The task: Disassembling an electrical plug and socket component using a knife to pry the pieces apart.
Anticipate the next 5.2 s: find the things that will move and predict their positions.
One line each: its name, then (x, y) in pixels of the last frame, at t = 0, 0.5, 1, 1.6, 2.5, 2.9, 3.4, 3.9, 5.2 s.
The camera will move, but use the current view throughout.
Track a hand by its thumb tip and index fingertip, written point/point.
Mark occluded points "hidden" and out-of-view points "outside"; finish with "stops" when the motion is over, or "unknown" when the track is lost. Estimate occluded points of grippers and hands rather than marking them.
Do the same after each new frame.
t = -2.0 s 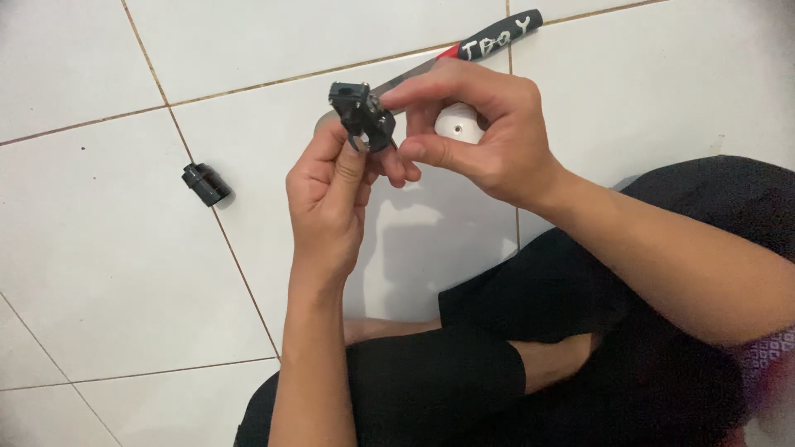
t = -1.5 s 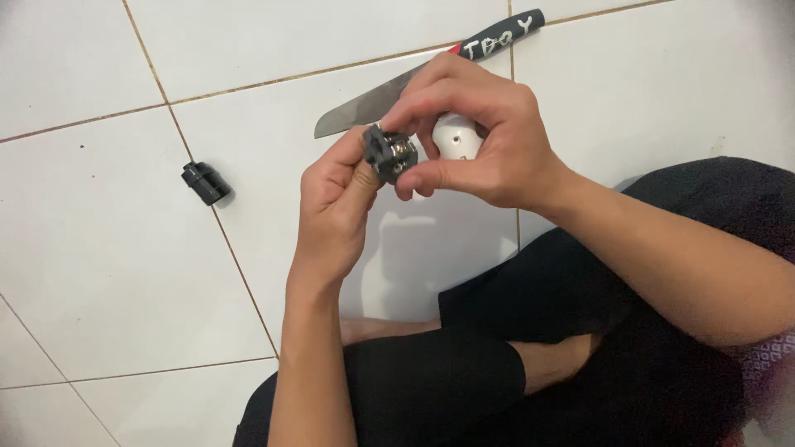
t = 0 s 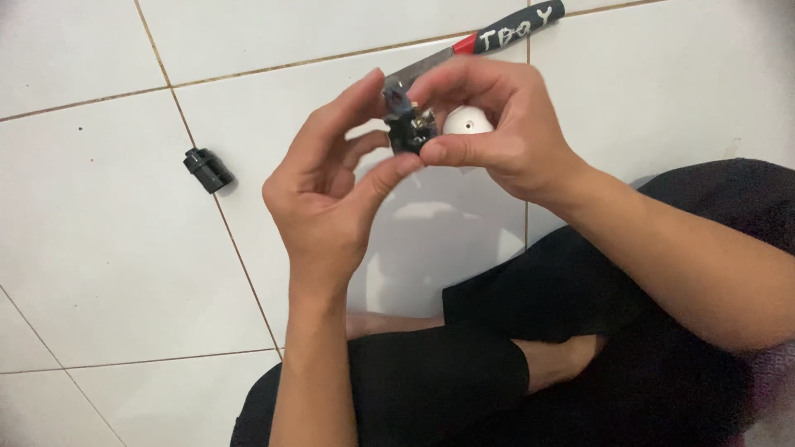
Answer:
black plug insert with metal pins: (409, 124) (406, 126) (406, 125) (405, 122) (427, 136) (430, 135) (428, 134) (423, 147) (425, 165)
white plug cover: (468, 125) (486, 130) (479, 131) (472, 135) (471, 142) (470, 145) hidden hidden (493, 168)
left hand: (421, 161)/(375, 93) (388, 141)/(376, 67) (398, 156)/(373, 90) (417, 167)/(369, 91) (447, 179)/(407, 125) (454, 174)/(419, 123) (456, 178)/(379, 84) (430, 182)/(407, 130) (407, 191)/(411, 147)
right hand: (425, 154)/(412, 102) (415, 168)/(434, 115) (423, 151)/(429, 113) (423, 137)/(415, 108) (431, 131)/(421, 124) (435, 135)/(427, 130) (432, 135)/(420, 119) (441, 130)/(423, 103) (430, 188)/(439, 123)

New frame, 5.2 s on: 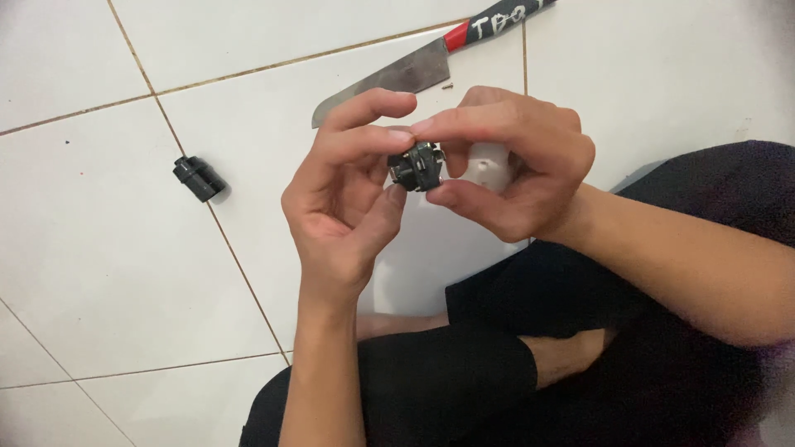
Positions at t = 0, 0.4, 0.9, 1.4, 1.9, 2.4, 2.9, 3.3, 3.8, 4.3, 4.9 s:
black plug insert with metal pins: (416, 166) (413, 151) (414, 124) (361, 114) (349, 127) (347, 135) (336, 118) (344, 115) (378, 120) (388, 123) (384, 124)
white plug cover: (488, 166) (488, 156) (484, 139) (429, 121) (427, 113) (425, 113) (430, 112) (452, 108) (469, 124) (485, 138) (489, 143)
left hand: (400, 193)/(400, 148) (395, 184)/(369, 116) (411, 170)/(357, 113) (339, 144)/(290, 74) (329, 149)/(300, 87) (325, 149)/(308, 92) (308, 131)/(315, 81) (307, 124)/(323, 88) (356, 155)/(327, 96) (375, 164)/(344, 107) (360, 147)/(355, 98)
right hand: (424, 190)/(428, 121) (443, 162)/(443, 109) (486, 96)/(434, 68) (417, 151)/(482, 42) (419, 152)/(484, 57) (417, 145)/(461, 85) (426, 143)/(459, 81) (468, 119)/(471, 56) (476, 115)/(455, 84) (446, 125)/(447, 94) (438, 132)/(456, 96)

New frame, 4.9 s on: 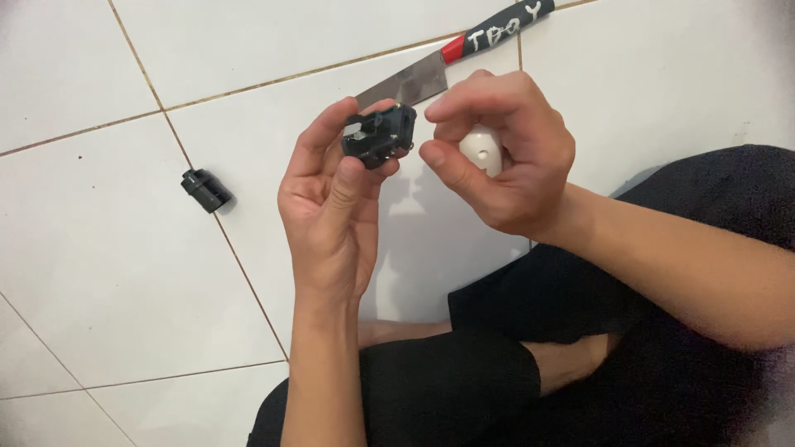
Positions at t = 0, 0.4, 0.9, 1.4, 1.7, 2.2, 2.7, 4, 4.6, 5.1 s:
black plug insert with metal pins: (379, 135) (389, 140) (391, 108) (399, 130) (398, 137) (400, 143) (399, 138) (399, 142) (400, 147) (397, 141)
white plug cover: (481, 151) (476, 136) (480, 112) (487, 138) (488, 153) (489, 174) (490, 175) (491, 179) (493, 184) (495, 159)
left hand: (356, 158)/(352, 111) (357, 151)/(372, 119) (366, 147)/(375, 108) (358, 145)/(392, 134) (351, 144)/(395, 139) (349, 147)/(394, 157) (361, 144)/(402, 151) (368, 156)/(392, 147) (368, 160)/(387, 153) (367, 161)/(369, 161)
right hand: (432, 141)/(448, 108) (420, 133)/(421, 106) (424, 115)/(437, 91) (421, 165)/(451, 137) (411, 184)/(446, 148) (404, 204)/(437, 178) (402, 187)/(437, 164) (412, 180)/(443, 168) (417, 192)/(444, 173) (423, 170)/(458, 117)

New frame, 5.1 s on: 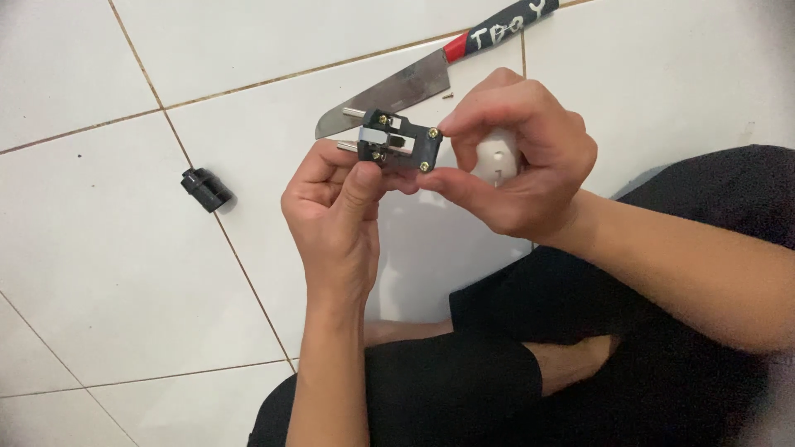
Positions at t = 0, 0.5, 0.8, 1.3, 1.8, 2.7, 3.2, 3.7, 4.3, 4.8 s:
black plug insert with metal pins: (396, 140) (397, 136) (396, 135) (394, 141) (396, 132) (339, 115) (371, 162) (364, 168) stops
white plug cover: (496, 159) (498, 144) (494, 149) (489, 155) (464, 146) (412, 77) (411, 127) (417, 133) stops
kitchen knife with black and red handle: (431, 73) (431, 73) (431, 73) (431, 73) (431, 73) (431, 73) (431, 73) (431, 73) (439, 37) (455, 27)
black lamp socket body: (212, 195) (212, 195) (212, 195) (212, 195) (212, 195) (212, 195) (212, 195) (212, 195) (244, 120) (212, 133)
black lamp socket cap: (194, 180) (194, 180) (194, 180) (194, 180) (194, 180) (194, 180) (194, 180) (202, 150) (218, 90) (193, 92)
left hand: (366, 161)/(369, 160) (376, 162)/(375, 156) (385, 158)/(378, 142) (346, 151)/(388, 131) (364, 133)/(407, 125) (351, 132)/(326, 118) (374, 176)/(367, 148) (206, 160)/(172, 149) (266, 127)/(212, 70) (176, 128)/(209, 49)
right hand: (423, 170)/(459, 116) (424, 158)/(458, 95) (432, 146)/(444, 95) (421, 147)/(435, 109) (406, 151)/(425, 104) (479, 51)/(436, 56) (419, 147)/(408, 110) (418, 109)/(416, 69) (444, 61)/(453, 42) (441, 58)/(434, 99)

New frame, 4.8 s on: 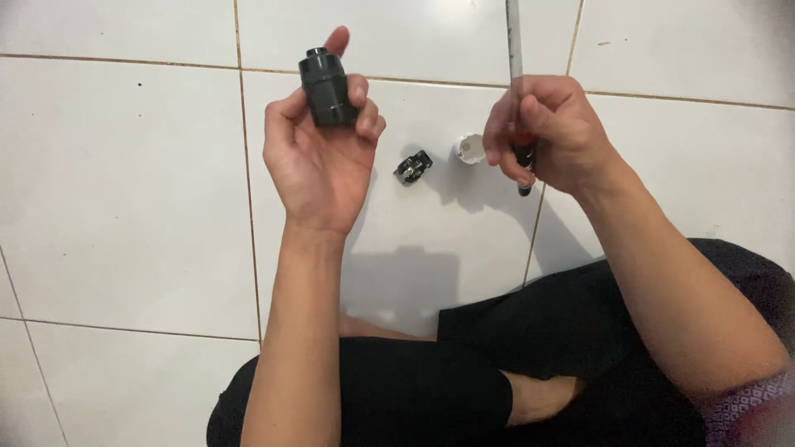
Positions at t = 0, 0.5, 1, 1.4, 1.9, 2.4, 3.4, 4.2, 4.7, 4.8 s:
kitchen knife with black and red handle: (517, 81) (498, 75) (502, 78) (513, 65) (539, 61) (573, 61) stops
black lamp socket body: (330, 102) (349, 92) (344, 88) (366, 144) (411, 99) (467, 161) (447, 191) (450, 183) (451, 151) (450, 148)
black lamp socket cap: (320, 66) (333, 90) (345, 113) (386, 119) (442, 87) (458, 123) (486, 190) (470, 169) (516, 92) (521, 83)
left hand: (300, 89)/(348, 38) (310, 76)/(348, 86) (314, 85)/(358, 80) (344, 106)/(401, 91) (415, 104)/(416, 77) (484, 156)/(460, 139) (457, 157)/(450, 195) (465, 210)/(455, 213) (475, 183)/(478, 140) (476, 183)/(479, 129)
right hand: (526, 98)/(502, 128) (498, 85)/(504, 110) (495, 88)/(497, 110) (500, 80)/(495, 96) (529, 77)/(545, 39) (474, 111)/(475, 168) (459, 182)/(496, 182) (461, 181)/(467, 158) (510, 111)/(499, 71) (527, 96)/(506, 64)

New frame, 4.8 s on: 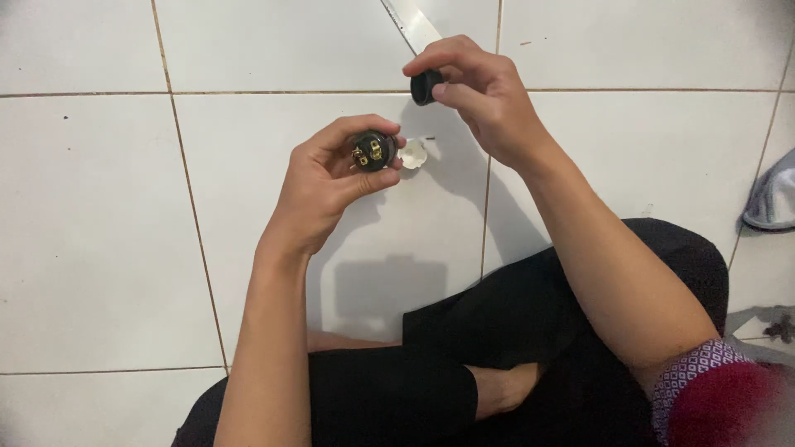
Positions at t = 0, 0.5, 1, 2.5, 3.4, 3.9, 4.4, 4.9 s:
white plug cover: (414, 153) (414, 153) (414, 153) (414, 153) (414, 121) (434, 124) (444, 130) (437, 128)
black lamp socket body: (373, 150) (375, 145) (372, 143) (340, 117) (341, 128) (337, 150) (336, 151) (343, 147)
black lamp socket cap: (426, 87) (415, 109) hidden (409, 95) stops
left hand: (400, 179)/(396, 131) (404, 173)/(397, 124) (400, 165)/(392, 120) (340, 116)/(358, 79) (303, 99)/(362, 111) (308, 106)/(357, 154) (306, 105)/(349, 163) (308, 104)/(350, 157)
right hand: (436, 99)/(414, 73) (414, 121)/(411, 100) (394, 143)/(394, 127) (450, 59)/(434, 74) (389, 149)/(424, 91) (413, 157)/(443, 100) (421, 128)/(447, 117) (419, 123)/(420, 105)

